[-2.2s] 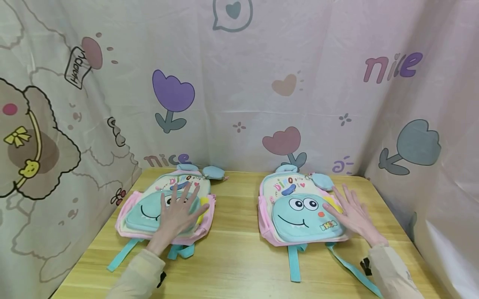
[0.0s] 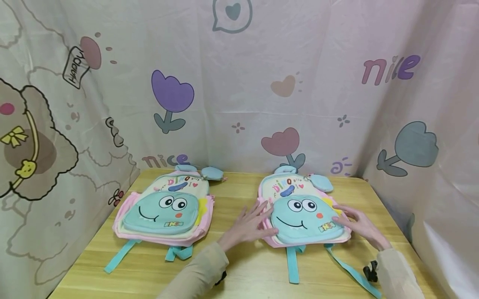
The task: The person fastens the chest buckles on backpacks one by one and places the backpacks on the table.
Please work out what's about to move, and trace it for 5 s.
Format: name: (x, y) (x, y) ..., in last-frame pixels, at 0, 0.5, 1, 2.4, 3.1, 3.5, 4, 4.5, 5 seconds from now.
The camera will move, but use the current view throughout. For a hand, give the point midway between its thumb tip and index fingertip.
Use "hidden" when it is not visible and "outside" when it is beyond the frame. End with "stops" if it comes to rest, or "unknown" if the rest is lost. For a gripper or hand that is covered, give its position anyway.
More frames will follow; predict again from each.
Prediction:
pink and teal dinosaur backpack: (299, 211) (297, 211) (296, 209) (295, 203) (295, 197) (295, 194) (293, 191) (288, 190) (279, 192)
right hand: (332, 214) (329, 217) (329, 216) (341, 197) (336, 181) (332, 172) (324, 162) (306, 159) (290, 164)

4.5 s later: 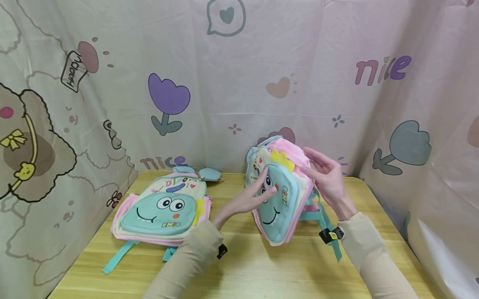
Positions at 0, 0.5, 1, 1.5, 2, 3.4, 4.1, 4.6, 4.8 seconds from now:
pink and teal dinosaur backpack: (282, 189) (274, 191) (268, 194) (264, 195) (256, 199) (260, 204) (273, 204) (282, 205) (282, 206)
left hand: (268, 176) (261, 160) (259, 155) (253, 154) (239, 161) (225, 181) (238, 190) (245, 197) (244, 200)
right hand: (299, 159) (284, 164) (272, 171) (269, 180) (281, 184) (284, 215) (299, 212) (305, 212) (305, 213)

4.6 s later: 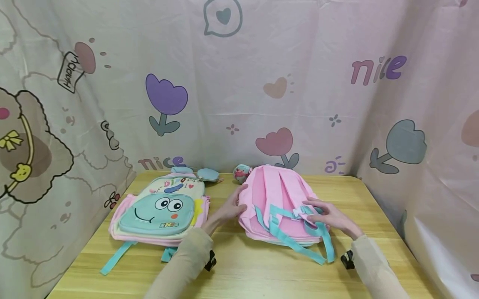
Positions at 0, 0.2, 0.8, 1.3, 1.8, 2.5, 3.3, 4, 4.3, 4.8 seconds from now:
left hand: (243, 197) (242, 200) (243, 199) (273, 209) (277, 220) (276, 220) (269, 203) (265, 216) stops
right hand: (302, 211) (303, 212) (301, 210) (294, 209) (294, 216) stops

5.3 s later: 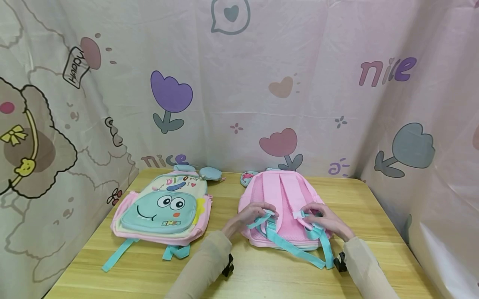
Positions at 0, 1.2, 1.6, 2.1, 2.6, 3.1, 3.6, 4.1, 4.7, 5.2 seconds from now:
left hand: (268, 215) (275, 216) (278, 220) stops
right hand: (300, 217) (300, 218) (298, 218) (296, 219) (295, 220) (294, 220) (293, 221) (291, 222) stops

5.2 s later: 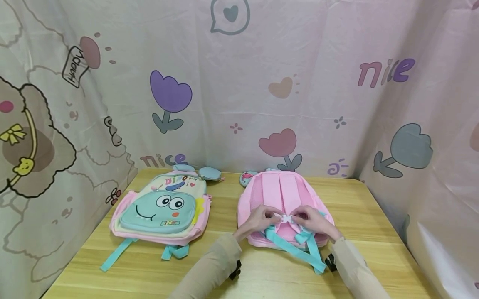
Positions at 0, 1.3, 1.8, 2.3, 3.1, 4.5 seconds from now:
left hand: (279, 220) (270, 211) (237, 199) (203, 192) (155, 193) (137, 210)
right hand: (288, 221) (293, 213) (293, 197) (266, 188) (209, 204) (192, 223)

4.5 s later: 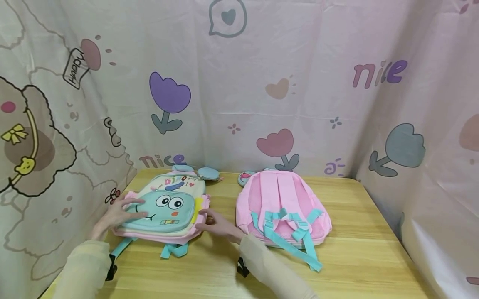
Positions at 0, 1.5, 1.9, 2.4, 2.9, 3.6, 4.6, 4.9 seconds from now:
pink and teal dinosaur backpack: (164, 207) (184, 206) (186, 204) (189, 201) (193, 199) (198, 194) (200, 189) (200, 185)
left hand: (137, 209) (157, 209) (158, 208) (160, 207) (162, 204) (168, 200) (183, 181) (183, 165)
right hand: (191, 222) (207, 208) (207, 206) (210, 201) (213, 193) (214, 181) (213, 170) (211, 168)

